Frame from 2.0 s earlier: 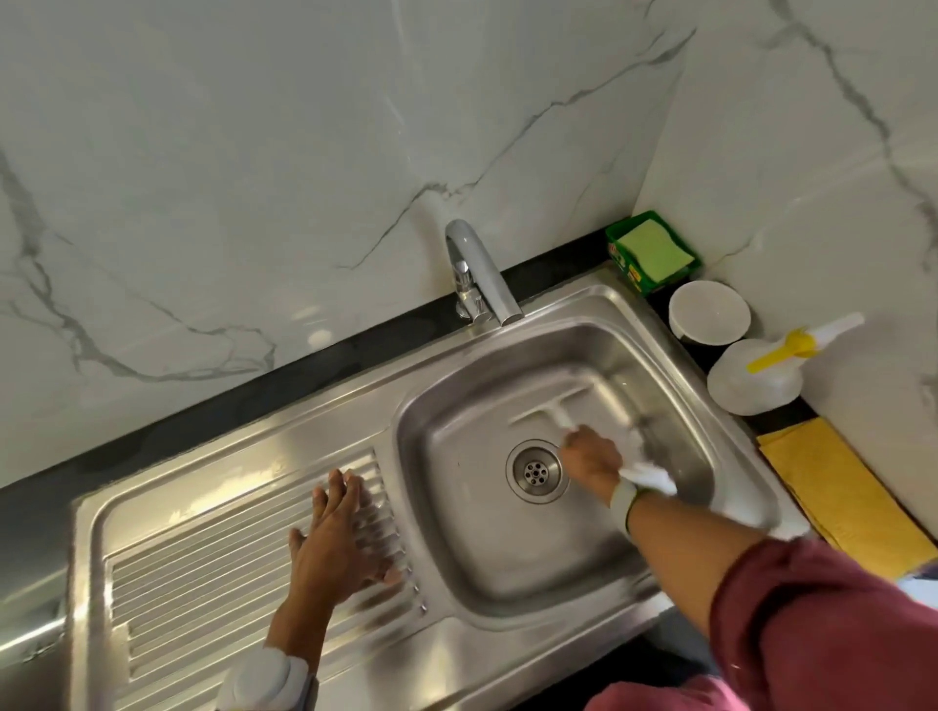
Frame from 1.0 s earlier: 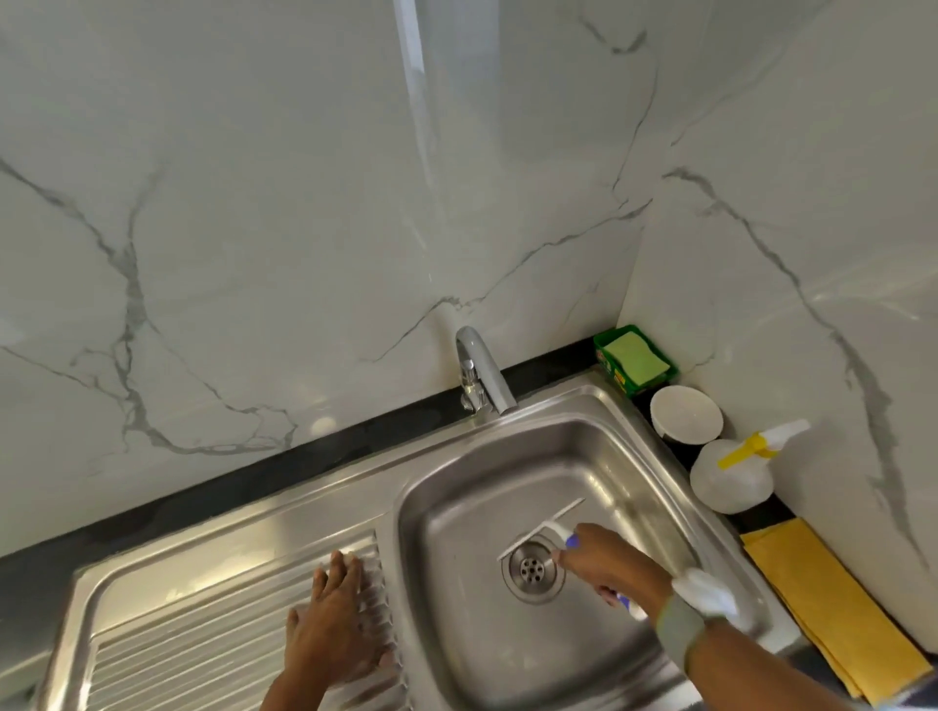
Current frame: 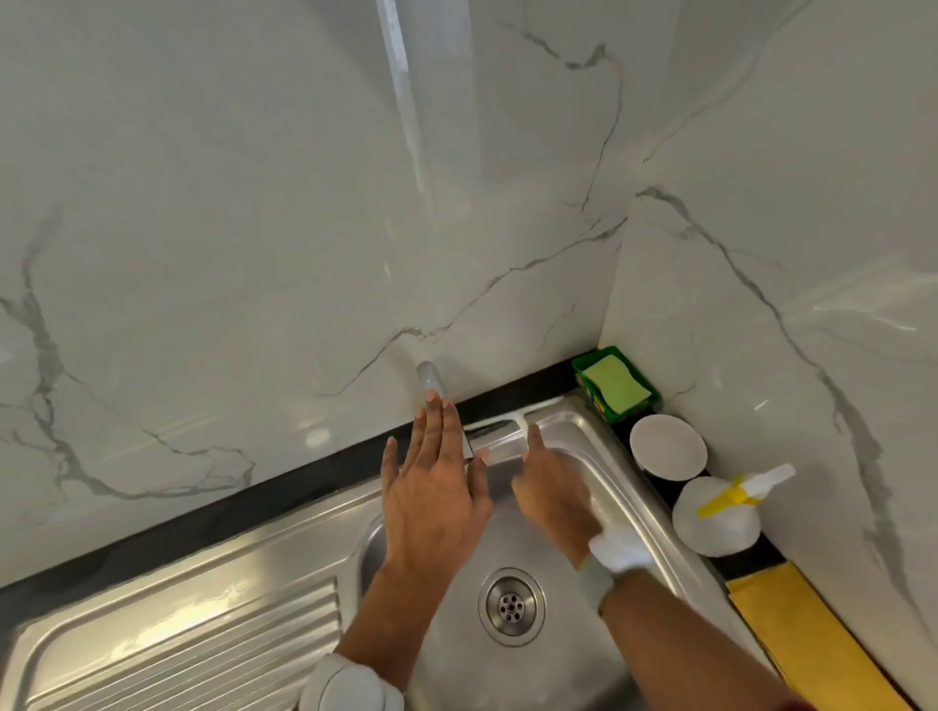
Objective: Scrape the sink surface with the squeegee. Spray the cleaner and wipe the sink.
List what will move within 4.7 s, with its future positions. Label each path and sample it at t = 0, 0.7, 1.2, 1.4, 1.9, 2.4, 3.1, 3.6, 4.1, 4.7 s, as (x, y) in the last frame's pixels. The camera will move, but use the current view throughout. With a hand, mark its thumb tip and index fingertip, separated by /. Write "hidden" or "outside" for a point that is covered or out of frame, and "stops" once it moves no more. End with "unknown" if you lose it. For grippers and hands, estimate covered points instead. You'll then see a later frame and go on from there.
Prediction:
white squeegee with blue handle: (528, 437) (562, 515) (528, 528) (529, 524) (537, 524) (532, 528) (558, 555) (569, 569) (616, 374) (624, 356)
left hand: (479, 446)/(444, 401) (437, 465)/(430, 430) (447, 437)/(448, 432) (439, 441)/(447, 438) (441, 433)/(443, 436) (431, 442)/(439, 448) (427, 454)/(438, 444) (550, 575)/(551, 560) (603, 389)/(605, 387) (612, 378)/(606, 376)
right hand: (528, 463)/(538, 421) (560, 545)/(567, 545) (540, 549)/(534, 559) (539, 545)/(532, 552) (549, 544)/(537, 546) (547, 548)/(535, 548) (583, 573)/(580, 565) (594, 614)/(591, 578) (716, 641)/(723, 615) (716, 642)/(720, 621)

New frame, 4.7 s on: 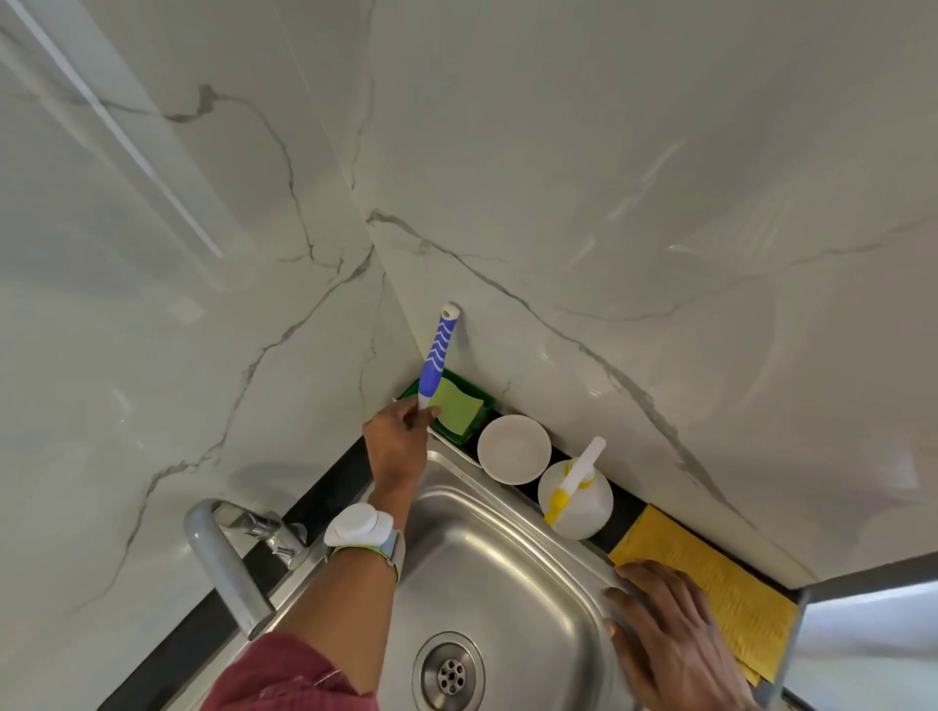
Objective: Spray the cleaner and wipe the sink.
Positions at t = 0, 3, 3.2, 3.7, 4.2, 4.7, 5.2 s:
white squeegee with blue handle: (428, 387) (403, 405) stops
yellow cleaning cloth: (714, 589) hidden hidden hidden outside outside outside

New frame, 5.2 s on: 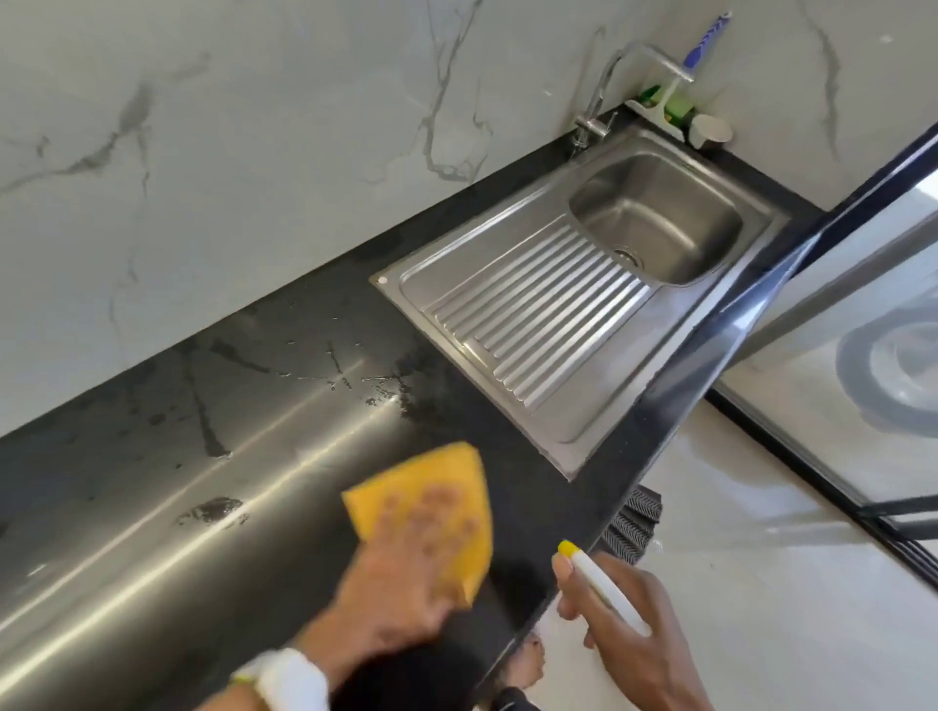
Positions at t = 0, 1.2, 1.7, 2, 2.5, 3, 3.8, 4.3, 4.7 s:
yellow cleaning cloth: (425, 516) (410, 456) (266, 332) (443, 386) (166, 429) (382, 671) (263, 364) (383, 411) (338, 333)
white spray bottle with yellow nozzle: (616, 645) (440, 559) (501, 519) (555, 527) (495, 629) (524, 689) (515, 587) (560, 527) (543, 325)
left hand: (453, 584)/(464, 512) (417, 525)/(439, 482) (334, 331)/(325, 310) (481, 427)/(486, 395) (239, 425)/(212, 383) (408, 699)/(429, 628) (325, 357)/(288, 336) (411, 424)/(412, 384) (377, 329)/(344, 310)
right hand: (560, 560)/(571, 610) (390, 483)/(410, 493) (444, 461)/(462, 468) (496, 464)/(511, 473) (427, 558)/(451, 560) (464, 603)/(480, 608) (466, 508)/(483, 529) (494, 422)/(506, 456) (457, 250)/(480, 286)

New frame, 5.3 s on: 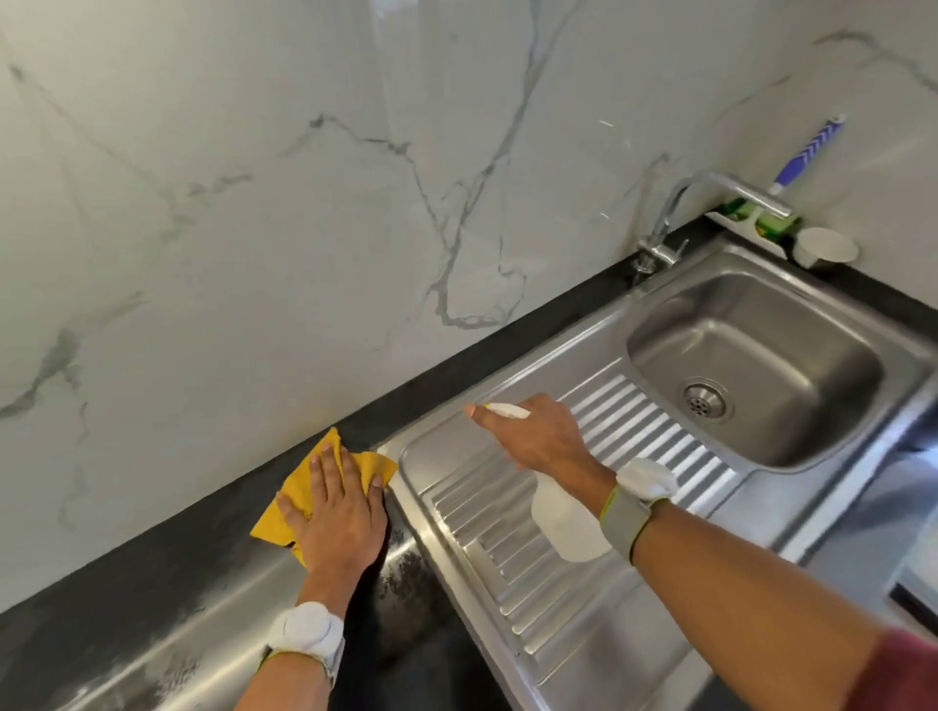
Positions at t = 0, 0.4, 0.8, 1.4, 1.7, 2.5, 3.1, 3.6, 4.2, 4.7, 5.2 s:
yellow cleaning cloth: (322, 494) (391, 431) (606, 311) (464, 390) (398, 468) (541, 402) (528, 478) (522, 539) (698, 472) (550, 628) outside
white spray bottle with yellow nozzle: (566, 506) (663, 424) (767, 365) (792, 430) (768, 495) (825, 491) (885, 542) (786, 585) outside outside outside
left hand: (373, 473)/(341, 447) (438, 403)/(393, 407) (638, 310)/(611, 290) (485, 418)/(491, 389) (437, 477)/(421, 446) (592, 398)/(550, 386) (561, 500)/(547, 456) (594, 507)/(559, 486) (731, 519)/(732, 476) (613, 647)/(563, 625) outside
right hand: (471, 397)/(506, 428) (582, 334)/(596, 376) (694, 294)/(704, 334) (689, 345)/(706, 386) (642, 413)/(678, 442) (702, 432)/(731, 460) (748, 498)/(781, 523) (766, 518)/(767, 532) (876, 490)/(903, 520) (841, 511)/(873, 537) outside

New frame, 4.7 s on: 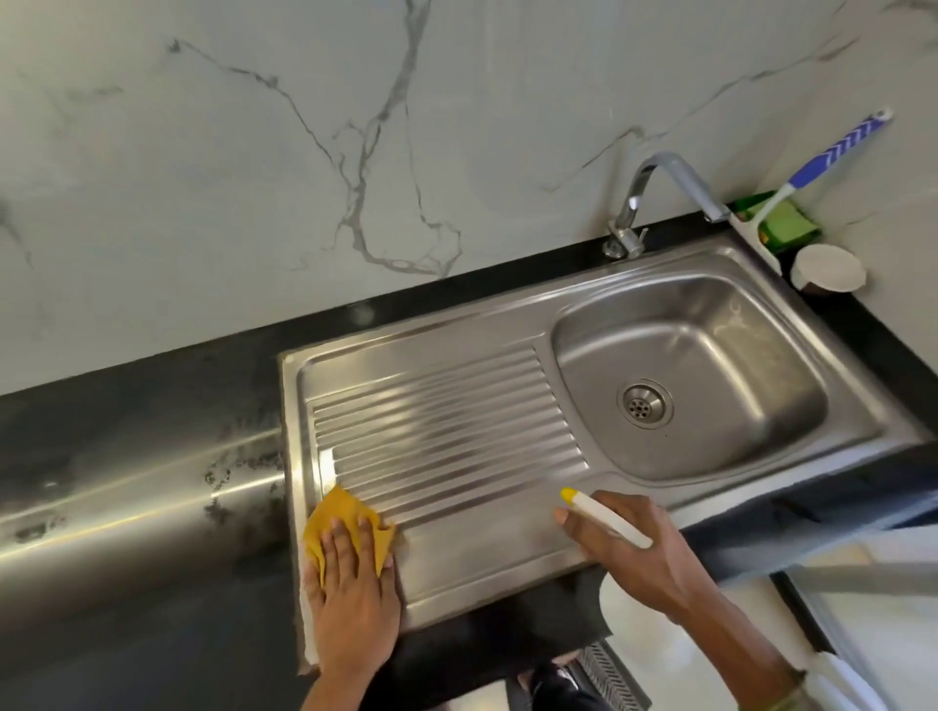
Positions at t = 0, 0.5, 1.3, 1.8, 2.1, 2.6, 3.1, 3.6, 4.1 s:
yellow cleaning cloth: (347, 537) (265, 649) (590, 540) (508, 619) (511, 610) (658, 541) (913, 436) (865, 459) (557, 550)
white spray bottle with yellow nozzle: (645, 604) outside outside (787, 671) (729, 694) outside outside outside (913, 576)
left hand: (385, 567)/(371, 541) (240, 655)/(274, 659) (650, 555)/(614, 520) (526, 657)/(509, 591) (528, 645)/(497, 578) (717, 586)/(655, 515) outside/(918, 406) (914, 488)/(885, 438) (596, 551)/(533, 519)
right hand: (562, 513)/(599, 549) (476, 699)/outside (681, 647)/(702, 675) (675, 611)/(708, 620) (641, 647)/(685, 643) (890, 541)/(923, 574) outside outside (858, 494)/(849, 518)

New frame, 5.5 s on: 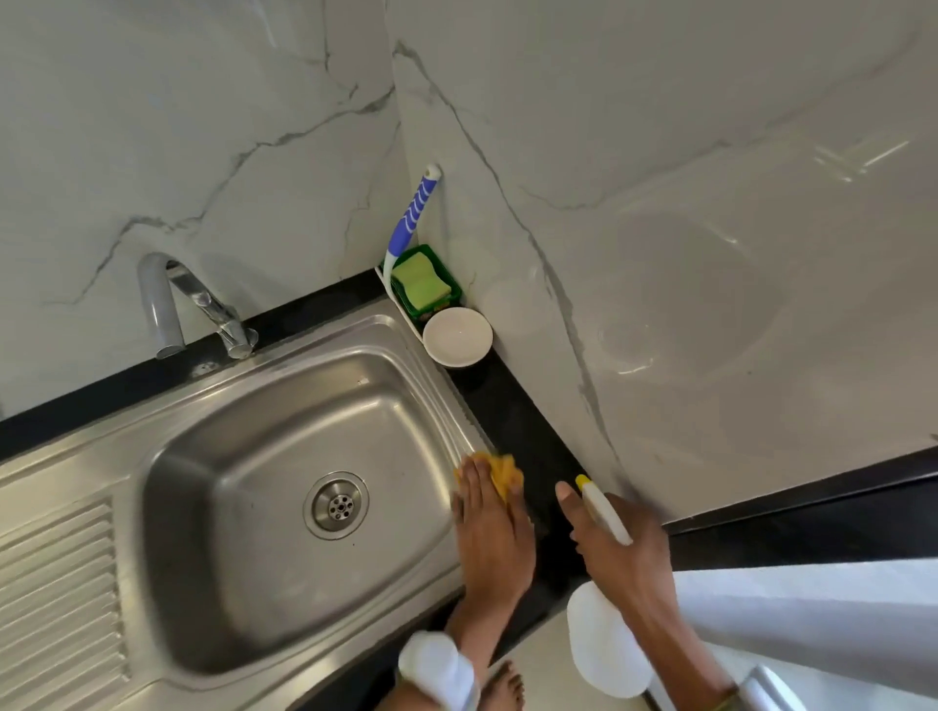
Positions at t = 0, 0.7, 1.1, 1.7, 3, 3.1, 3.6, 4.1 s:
yellow cleaning cloth: (491, 478) (536, 449) (523, 475) outside outside outside outside outside
white spray bottle with yellow nozzle: (608, 623) (599, 630) outside outside outside outside outside outside
left hand: (515, 472)/(481, 443) (565, 486)/(538, 435) (534, 518)/(517, 468) outside outside outside outside outside
right hand: (565, 487)/(578, 531) (564, 507)/(570, 548) (532, 592)/(545, 627) outside outside outside outside outside

